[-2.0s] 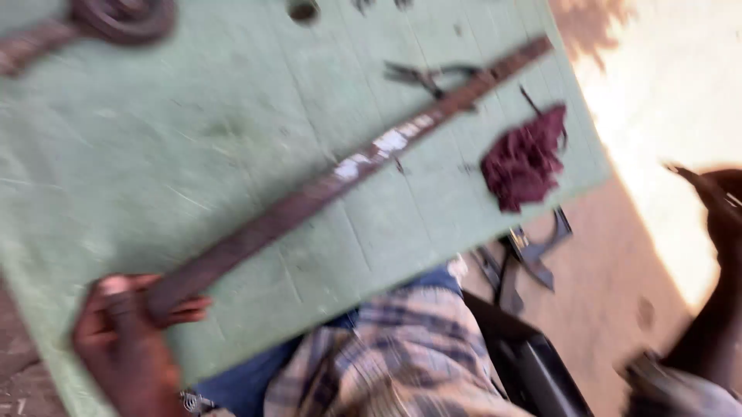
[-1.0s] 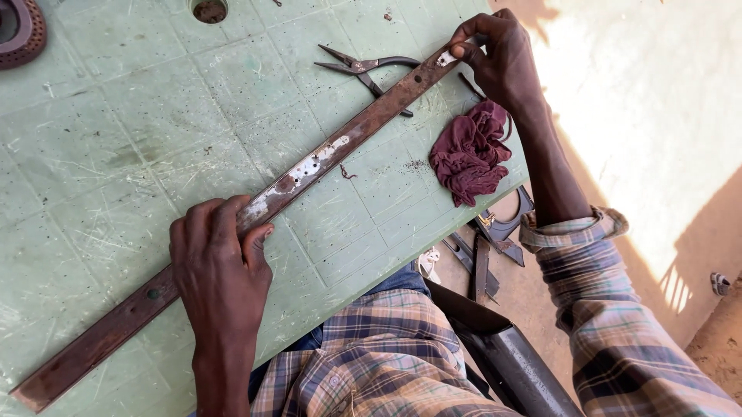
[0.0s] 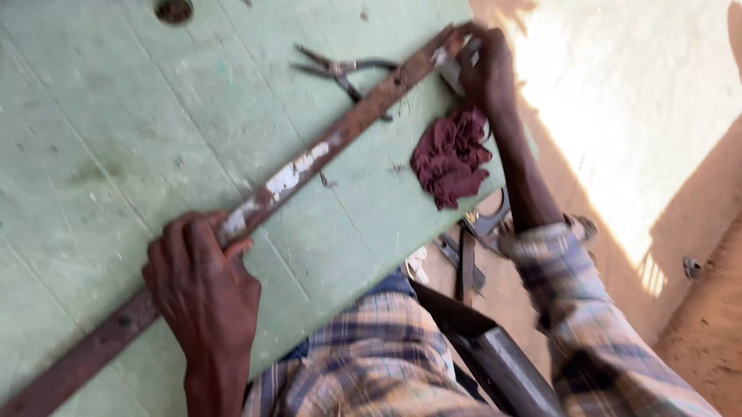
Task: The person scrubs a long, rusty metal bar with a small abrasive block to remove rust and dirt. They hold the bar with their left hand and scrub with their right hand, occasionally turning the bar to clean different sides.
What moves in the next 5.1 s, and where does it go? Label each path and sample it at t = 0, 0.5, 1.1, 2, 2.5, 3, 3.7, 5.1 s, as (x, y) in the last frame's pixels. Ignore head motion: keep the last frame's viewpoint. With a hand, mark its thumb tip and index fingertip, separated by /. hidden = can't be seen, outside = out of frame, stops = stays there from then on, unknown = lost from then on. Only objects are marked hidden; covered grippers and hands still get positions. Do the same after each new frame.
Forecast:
long rusty metal bar: (262, 202) (261, 200) (254, 198) (252, 208) (251, 213) (247, 212) (251, 210) (197, 265)
small metal scraper: (445, 56) (437, 54) (451, 35) (396, 84) (392, 90) (402, 99) (419, 78) (346, 155)
left hand: (245, 241)/(223, 221) (242, 231)/(222, 217) (236, 229)/(217, 219) (231, 241)/(217, 226) (225, 259)/(217, 228) (219, 261)/(211, 230) (226, 239)/(214, 229) (161, 317)/(157, 276)
right hand: (471, 50)/(451, 47) (463, 41)/(468, 49) (474, 37)/(457, 33) (423, 80)/(399, 70) (421, 82)/(399, 74) (400, 85)/(397, 88) (430, 70)/(426, 69) (349, 146)/(346, 149)

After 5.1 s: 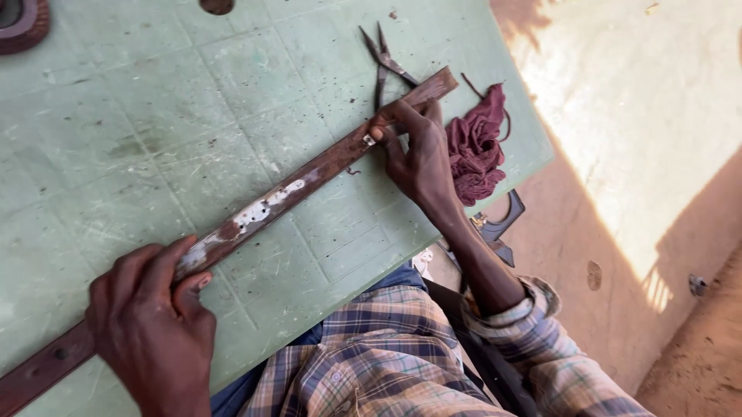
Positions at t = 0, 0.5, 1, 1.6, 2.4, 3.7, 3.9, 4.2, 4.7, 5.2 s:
long rusty metal bar: (228, 234) (220, 235) (217, 234) (219, 231) (217, 233) (213, 235) stops
small metal scraper: (373, 138) (337, 158) (396, 121) (366, 131) (299, 185) (354, 142) (262, 199) (346, 150) (301, 176) (283, 190)
left hand: (192, 281)/(192, 241) (183, 285)/(184, 237) (179, 287)/(182, 240) (179, 286)/(183, 239) (174, 288)/(180, 237) (173, 302)/(176, 241) (176, 305)/(173, 240) (178, 307)/(174, 241) (173, 301)/(172, 241) (180, 309)/(172, 240)
right hand: (377, 129)/(374, 132) (347, 144)/(342, 142) (388, 109)/(397, 113) (387, 137)/(363, 134) (294, 175)/(295, 171) (357, 131)/(356, 141) (262, 185)/(266, 184) (360, 158)/(331, 157) (310, 166)/(304, 180) (281, 183)/(278, 181)

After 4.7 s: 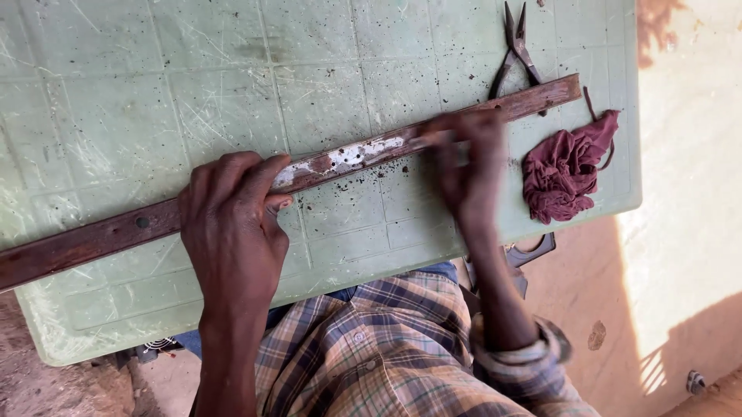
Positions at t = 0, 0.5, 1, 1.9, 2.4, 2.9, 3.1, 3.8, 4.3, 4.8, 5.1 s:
long rusty metal bar: (315, 168) (317, 169) (315, 168) (321, 170) (322, 168) (322, 169) (320, 169) (330, 164) (320, 162) (323, 166) (324, 171)
small metal scraper: (423, 140) (397, 148) (417, 144) (535, 113) (459, 124) (472, 113) (585, 101) (581, 94) (547, 92) (520, 103) (542, 103)
left hand: (262, 218)/(285, 161) (265, 228)/(285, 160) (263, 224)/(283, 161) (274, 199)/(292, 162) (276, 201)/(294, 161) (277, 205)/(295, 161) (277, 202)/(291, 160) (471, 137)/(482, 105) (461, 144)/(479, 108) (467, 141)/(480, 111) (472, 144)/(484, 112)
right hand: (439, 132)/(421, 144) (399, 141)/(396, 138) (415, 129)/(426, 127) (543, 101)/(548, 107) (489, 127)/(455, 123) (490, 108)/(488, 103) (591, 93)/(597, 107) (578, 91)/(575, 91) (569, 97)/(554, 90) (536, 95)/(524, 94) (566, 107)/(569, 90)

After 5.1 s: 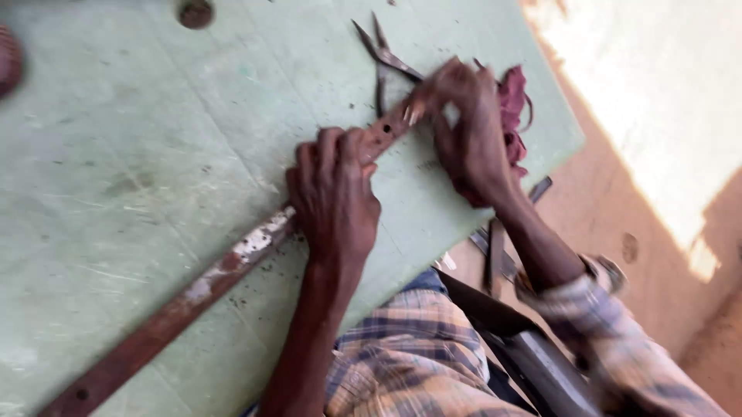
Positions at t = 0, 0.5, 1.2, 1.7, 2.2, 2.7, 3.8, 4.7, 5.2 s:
small metal scraper: (413, 114) (415, 109) (447, 94) (443, 92) (404, 125) (384, 139) (444, 80) (367, 141) (417, 116)
right hand: (441, 105)/(427, 97) (445, 114)/(420, 107) (462, 80)/(452, 84) (456, 73)/(446, 87) (435, 111)/(396, 121) (399, 115)/(377, 127) (465, 72)/(452, 69) (390, 119)/(377, 134) (417, 98)/(417, 110)

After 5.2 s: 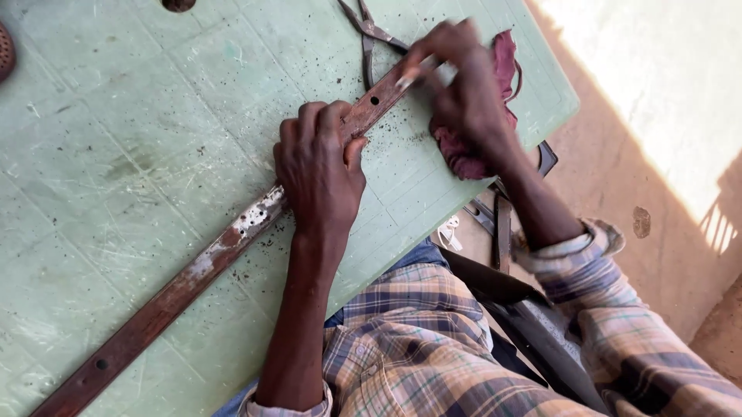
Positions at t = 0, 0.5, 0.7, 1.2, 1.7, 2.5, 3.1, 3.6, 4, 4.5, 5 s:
small metal scraper: (406, 81) (381, 106) (414, 69) (402, 85) (423, 60) (421, 68) (423, 54) (417, 56) (412, 70) (420, 55) (403, 82)
right hand: (404, 62)/(406, 76) (380, 96)/(381, 99) (406, 53)/(416, 62) (406, 72)/(408, 78) (448, 50)/(424, 60) (457, 79)/(418, 65) (449, 43)/(433, 50) (438, 47)/(428, 50) (431, 55)/(416, 70) (442, 55)/(436, 62) (429, 68)/(407, 74)

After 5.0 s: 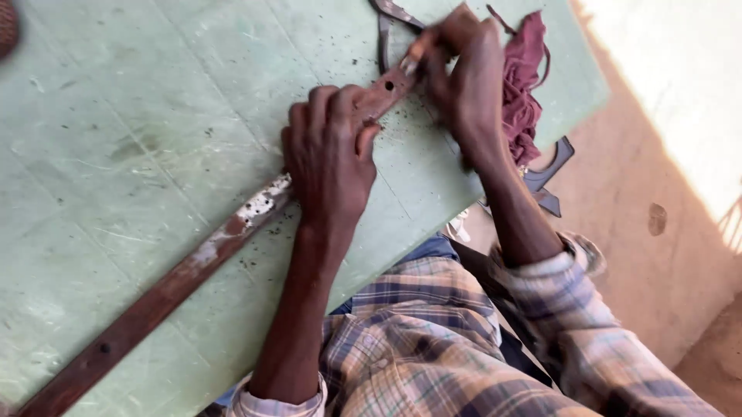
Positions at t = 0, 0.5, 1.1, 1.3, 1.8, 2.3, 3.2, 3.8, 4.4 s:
long rusty metal bar: (235, 229) (230, 231) (230, 232) (229, 231) (230, 230) (230, 232) (232, 232) (232, 231) (145, 337)
small metal scraper: (410, 64) (384, 76) (376, 101) (457, 23) (447, 17) (395, 64) (458, 24) (406, 92) (470, 70)
left hand: (378, 130)/(360, 98) (367, 129)/(352, 95) (365, 131)/(348, 94) (365, 129)/(346, 93) (368, 129)/(350, 93) (367, 130)/(333, 82) (369, 131)/(338, 83) (370, 131)/(338, 85) (288, 223)/(267, 179)
right hand: (438, 49)/(415, 55) (415, 66)/(390, 65) (369, 81)/(382, 87) (457, 1)/(461, 14) (458, 1)/(455, 16) (426, 53)/(396, 65) (488, 20)/(461, 22) (404, 84)/(405, 95) (475, 51)/(479, 65)

